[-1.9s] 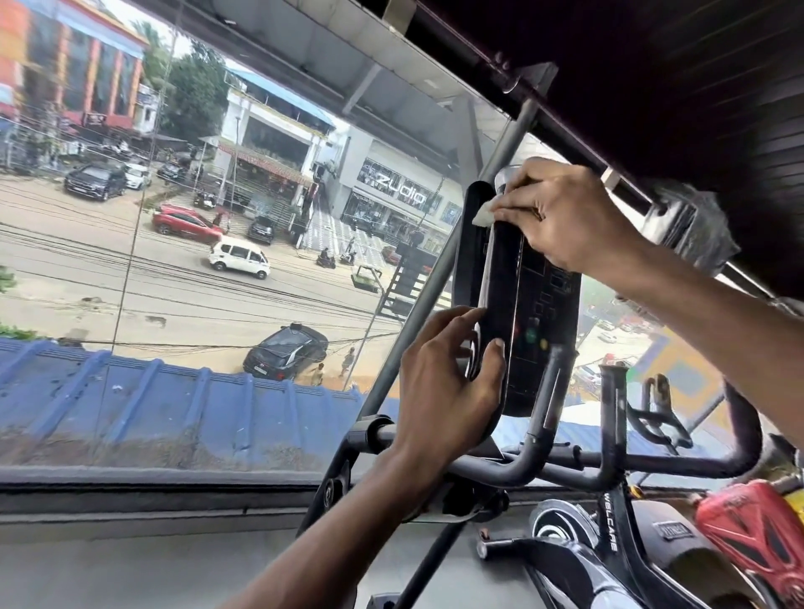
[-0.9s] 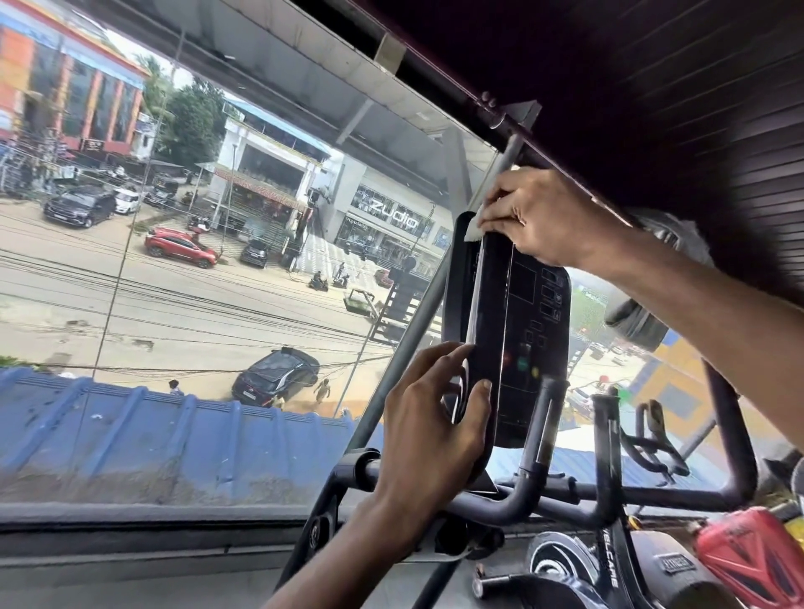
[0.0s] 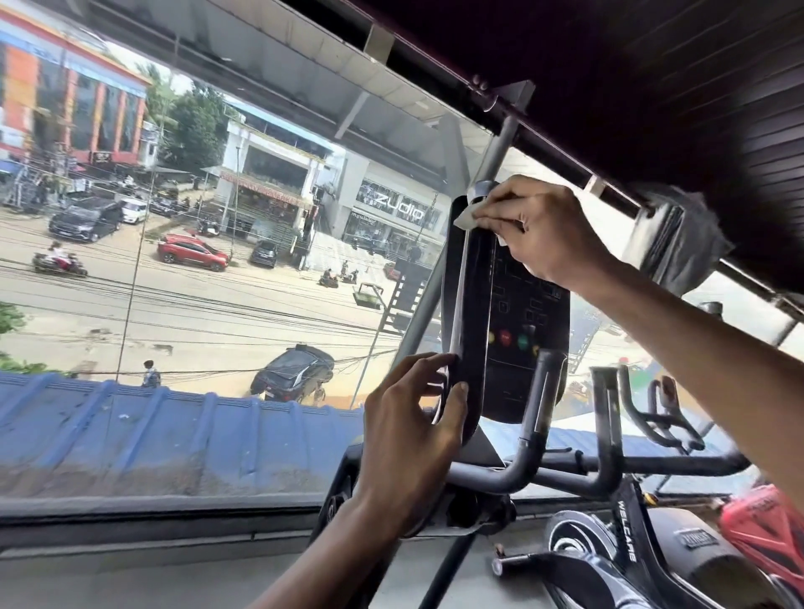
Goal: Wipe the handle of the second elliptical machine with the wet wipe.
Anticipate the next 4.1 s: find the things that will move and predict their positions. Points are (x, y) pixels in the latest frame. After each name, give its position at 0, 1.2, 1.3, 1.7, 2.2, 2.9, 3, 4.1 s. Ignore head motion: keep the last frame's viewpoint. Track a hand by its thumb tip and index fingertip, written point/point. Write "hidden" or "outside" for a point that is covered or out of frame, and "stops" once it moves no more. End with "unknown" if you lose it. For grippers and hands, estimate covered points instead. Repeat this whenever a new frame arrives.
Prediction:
white wet wipe: (469, 217) (443, 483) (448, 518) outside outside outside (554, 573) (547, 438)
left hand: (462, 383)/(465, 359) (402, 520)/(411, 489) (409, 550)/(416, 509) outside outside (554, 608)/(541, 576) (547, 572)/(538, 548) (530, 466)/(531, 449)
right hand: (483, 225)/(476, 212) (459, 504)/(451, 487) (453, 546)/(454, 527) outside outside (574, 605)/(578, 601) (561, 573)/(569, 569) (556, 446)/(555, 440)

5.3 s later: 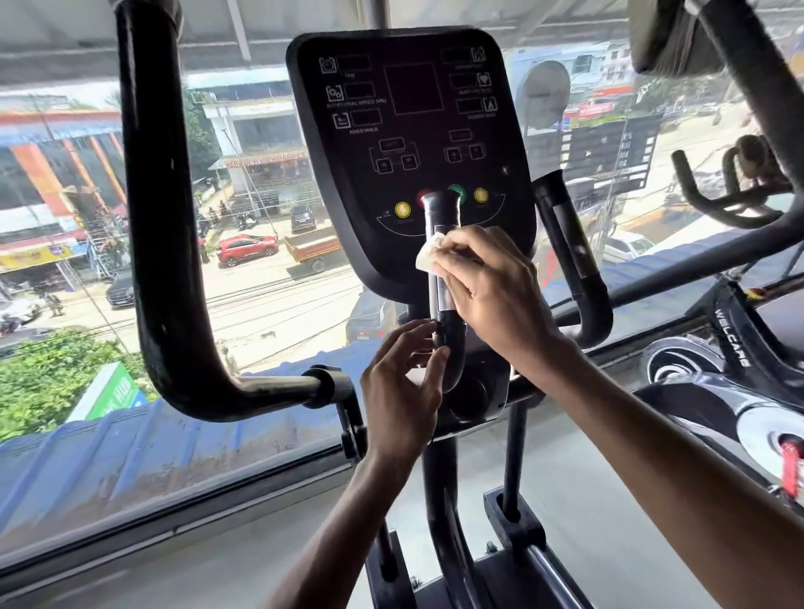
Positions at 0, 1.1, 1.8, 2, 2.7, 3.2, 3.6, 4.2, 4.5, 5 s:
white wet wipe: (431, 254) (426, 278) (421, 186) (420, 194) (447, 180) (448, 283) (454, 354) (459, 362) (450, 383) (415, 394)
left hand: (442, 348)/(439, 327) (444, 366)/(440, 333) (443, 363)/(438, 333) (444, 363)/(439, 332) (443, 364)/(439, 330) (424, 350)/(434, 334) (431, 323)/(439, 323) (447, 338)/(457, 326) (453, 351)/(453, 327) (456, 359)/(457, 326)
right hand: (448, 252)/(442, 240) (440, 296)/(436, 282) (433, 186)/(432, 192) (426, 184)/(433, 202) (456, 181)/(463, 196) (458, 303)/(457, 285) (460, 368)/(462, 353) (450, 385)/(457, 377) (441, 396)/(444, 397) (418, 402)/(419, 396)

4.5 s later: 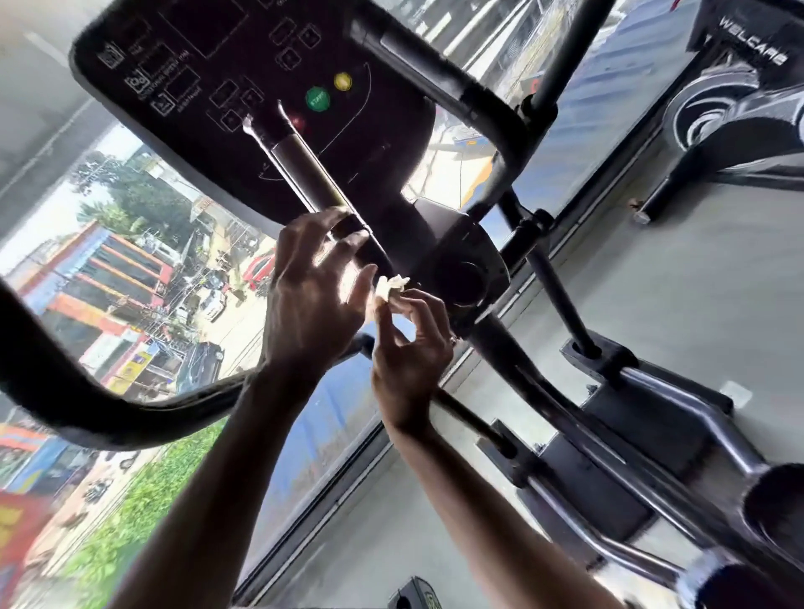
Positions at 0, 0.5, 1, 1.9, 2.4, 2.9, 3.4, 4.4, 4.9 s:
white wet wipe: (389, 288) (389, 313) (394, 313) (396, 310) (399, 308) (396, 293) (387, 291) (392, 280) (396, 273)
left hand: (363, 259)/(353, 237) (374, 264)/(355, 233) (382, 272)/(358, 233) (386, 280)/(359, 238) stops
right hand: (388, 305)/(391, 304) (394, 319)/(394, 313) (398, 317)/(397, 309) (402, 320)/(402, 308) (406, 311)/(404, 305) (408, 323)/(401, 292) (412, 322)/(395, 289) (409, 303)/(400, 284) (415, 297)/(404, 272)

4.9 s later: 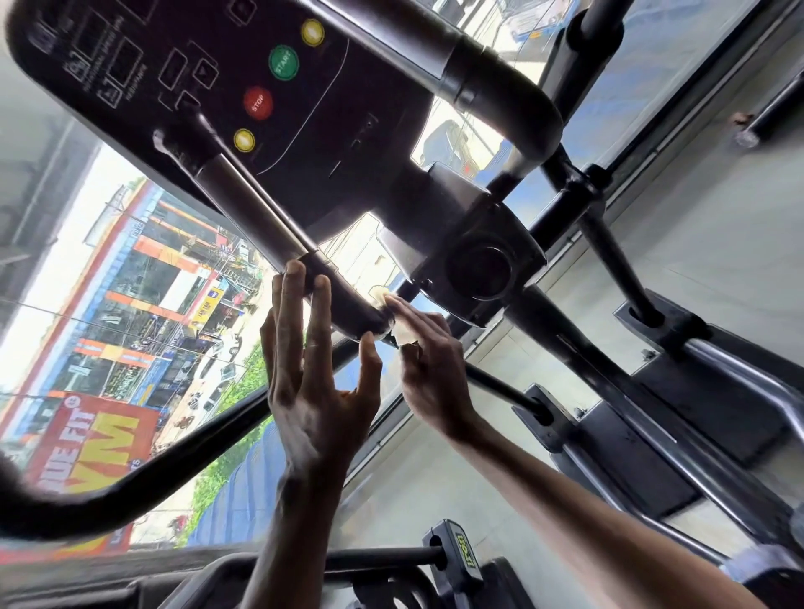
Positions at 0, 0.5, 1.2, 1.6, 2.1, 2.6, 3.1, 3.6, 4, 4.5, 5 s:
white wet wipe: (381, 299) (377, 314) (338, 267) (288, 229) (206, 178) (178, 208) (289, 296) (301, 341) (338, 388) (357, 385) (288, 342)
left hand: (353, 331)/(314, 288) (327, 336)/(302, 288) (300, 323)/(274, 279) (307, 324)/(274, 282) (327, 328)/(274, 281) (319, 335)/(270, 292) (350, 358)/(317, 325) (350, 386)/(329, 352) (339, 398)/(332, 379) (344, 401)/(355, 392) (299, 373)/(300, 346)
right hand: (402, 331)/(392, 294) (387, 320)/(378, 287) (344, 279)/(329, 245) (307, 248)/(283, 213) (242, 200)/(190, 167) (213, 235)/(224, 234) (299, 284)/(294, 294) (312, 360)/(331, 354) (336, 387)/(319, 379) (366, 384)/(344, 359) (391, 357)/(363, 336)

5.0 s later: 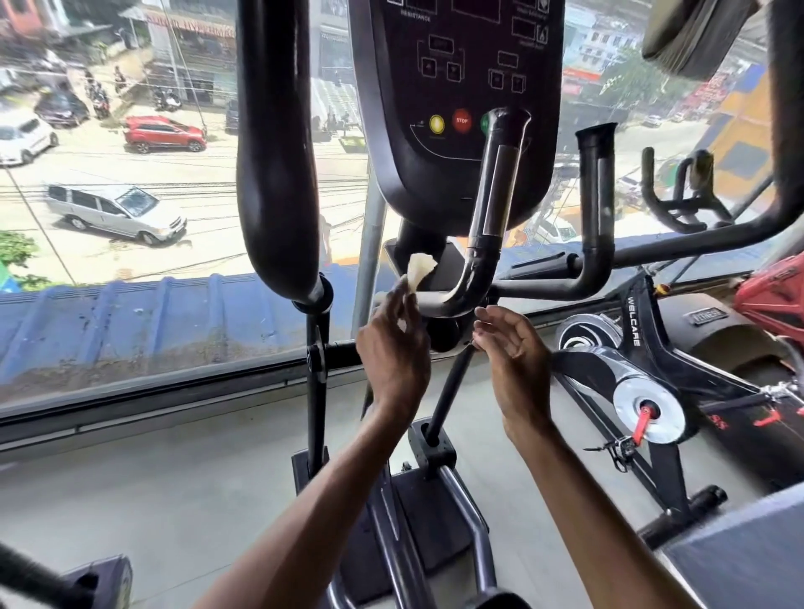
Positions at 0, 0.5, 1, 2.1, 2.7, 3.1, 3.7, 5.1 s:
white wet wipe: (418, 270) (456, 295) (435, 294) (405, 290) (415, 292) (395, 291) hidden (456, 294)
left hand: (412, 296)/(411, 279) (444, 329)/(444, 301) (412, 321)/(419, 288) (383, 324)/(394, 288) (392, 321)/(400, 289) (378, 317)/(387, 291) (364, 300)/(387, 285) (416, 349)/(441, 297)
right hand: (474, 334)/(484, 309) (466, 326)/(470, 294) (461, 315)/(474, 294) (452, 305)/(471, 292) (453, 306)/(472, 294) (452, 306)/(472, 295) (453, 305)/(473, 295) (491, 314)/(473, 297)

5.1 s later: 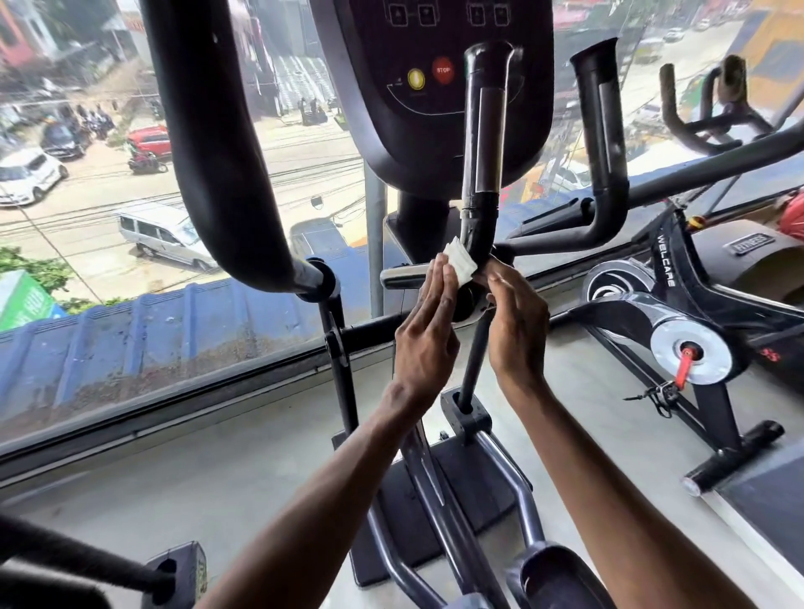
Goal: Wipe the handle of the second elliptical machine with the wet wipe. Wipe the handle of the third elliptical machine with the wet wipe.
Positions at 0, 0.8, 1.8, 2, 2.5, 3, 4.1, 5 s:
white wet wipe: (459, 261) (448, 304) outside outside hidden hidden hidden hidden
left hand: (425, 324)/(443, 266) (426, 332)/(437, 302) outside outside unknown
right hand: (497, 277)/(476, 261) (497, 297)/(481, 276) outside outside unknown

